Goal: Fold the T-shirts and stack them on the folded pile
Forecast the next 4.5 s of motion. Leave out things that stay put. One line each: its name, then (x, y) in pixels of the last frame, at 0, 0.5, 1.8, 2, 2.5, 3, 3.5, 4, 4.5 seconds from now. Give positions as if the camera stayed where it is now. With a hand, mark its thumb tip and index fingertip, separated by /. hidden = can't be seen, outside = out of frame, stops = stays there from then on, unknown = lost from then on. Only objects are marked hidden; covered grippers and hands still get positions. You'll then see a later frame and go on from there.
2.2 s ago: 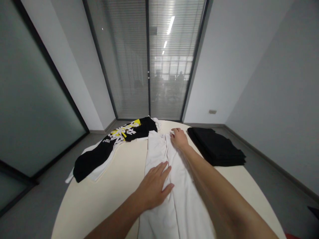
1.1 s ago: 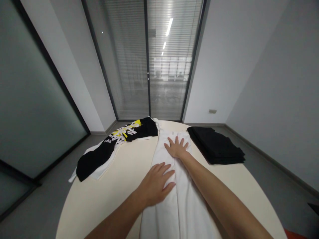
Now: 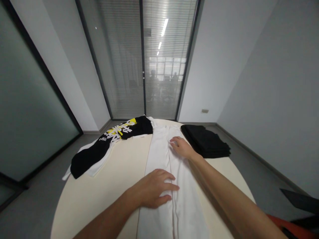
plain white T-shirt: (170, 174) (172, 180) stops
left hand: (171, 200)/(179, 190) outside (171, 203)/(177, 205) (175, 208)/(179, 211) (174, 209)/(180, 212) (176, 210)/(176, 215) (175, 210)/(176, 214) (175, 211)/(176, 215) (163, 204)/(168, 209)
right hand: (172, 142)/(170, 141) (181, 157)/(178, 154) (175, 161)/(170, 160) (174, 162)/(171, 163) (174, 163)/(170, 164) stops

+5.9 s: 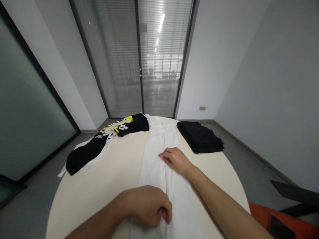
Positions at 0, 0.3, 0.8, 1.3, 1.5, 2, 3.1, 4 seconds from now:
plain white T-shirt: (166, 174) (167, 173) (166, 173) (167, 173) (166, 173) (168, 176) (166, 167) (169, 170)
left hand: (157, 216)/(168, 228) (157, 217)/(168, 224) (160, 219)/(170, 223) (160, 222)/(173, 223) (162, 230)/(174, 224) unknown
right hand: (164, 157)/(160, 157) (162, 156)/(160, 157) (164, 158)/(161, 159) (166, 159)/(163, 160) (168, 160)/(162, 160) (167, 166)/(163, 166) (164, 138)/(165, 140) (170, 149)/(168, 146)

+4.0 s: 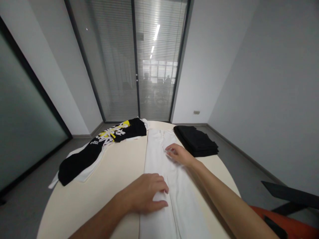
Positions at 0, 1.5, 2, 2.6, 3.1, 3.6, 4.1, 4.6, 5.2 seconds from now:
left hand: (168, 211)/(170, 198) (178, 222)/(173, 224) (173, 195)/(172, 195) (168, 177)/(168, 180) (169, 177)/(169, 181) (163, 172)/(163, 167) (157, 192)/(161, 180) (150, 214)/(159, 198) (156, 180)/(156, 177)
right hand: (168, 153)/(166, 150) (174, 168)/(176, 175) (185, 212)/(168, 187) (176, 199)/(165, 188) (178, 215)/(160, 201) (169, 176)/(167, 176) (169, 171)/(168, 174) (170, 190)/(169, 190) (167, 168)/(167, 170)

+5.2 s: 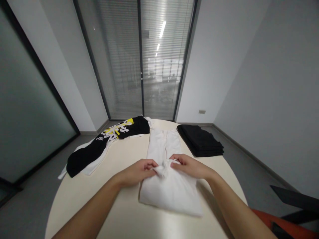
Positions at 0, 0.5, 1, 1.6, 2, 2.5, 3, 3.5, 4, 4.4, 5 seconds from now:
plain white T-shirt: (167, 173) (168, 183) (167, 186) (169, 193) (169, 192) (169, 195) stops
left hand: (158, 177)/(158, 174) (152, 190)/(157, 180) (153, 174)/(156, 168) (152, 194)/(158, 185) (154, 167)/(154, 163) (155, 183)/(156, 176) (154, 184)/(154, 174) (155, 184)/(154, 174) (150, 174)/(153, 168) (148, 155)/(149, 154) (157, 187)/(157, 172)
right hand: (169, 166)/(169, 168) (167, 173)/(167, 175) (169, 164)/(166, 164) (171, 180)/(168, 179) (168, 160)/(166, 160) (173, 171)/(168, 168) (181, 154)/(179, 156) (180, 151)/(179, 152) (179, 151)/(177, 151) (177, 154)/(175, 154) (180, 167)/(186, 171)

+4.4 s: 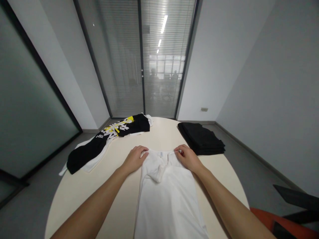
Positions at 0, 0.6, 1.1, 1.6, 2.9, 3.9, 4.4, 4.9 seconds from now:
left hand: (147, 153)/(148, 151) (155, 185)/(155, 169) (153, 166)/(152, 167) (149, 156)/(148, 153) (152, 162)/(148, 159) (153, 152)/(155, 151) (151, 152)/(150, 149) (148, 149)/(144, 145)
right hand: (176, 152)/(175, 152) (179, 166)/(185, 170) (184, 178)/(186, 170) (178, 155)/(177, 150) (175, 163)/(172, 154) (175, 159)/(178, 155) (172, 154)/(175, 147) (177, 150)/(177, 144)

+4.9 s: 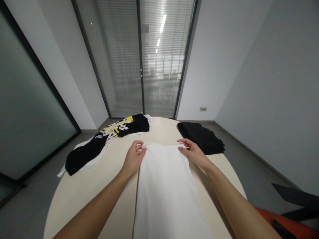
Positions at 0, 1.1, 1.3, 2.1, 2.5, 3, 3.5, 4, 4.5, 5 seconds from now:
plain white T-shirt: (167, 189) (167, 190) (166, 187) (166, 169) (166, 165) (164, 155) (164, 156) (164, 156) (165, 155) (164, 158)
left hand: (148, 149)/(144, 145) (145, 150)/(144, 143) (145, 149)/(144, 143) (152, 158)/(153, 154) (148, 161)/(149, 155) (147, 152)/(150, 149) (144, 172)/(147, 163) (145, 172)/(149, 162) (148, 163)/(147, 157) (144, 178)/(144, 170)
right hand: (177, 149)/(177, 144) (178, 147)/(178, 143) (178, 146)/(177, 144) (169, 154)/(166, 147) (173, 158)/(173, 149) (172, 151)/(172, 144) (179, 157)/(182, 159) (189, 183)/(182, 162) (187, 169)/(184, 155) (187, 181)/(183, 177)

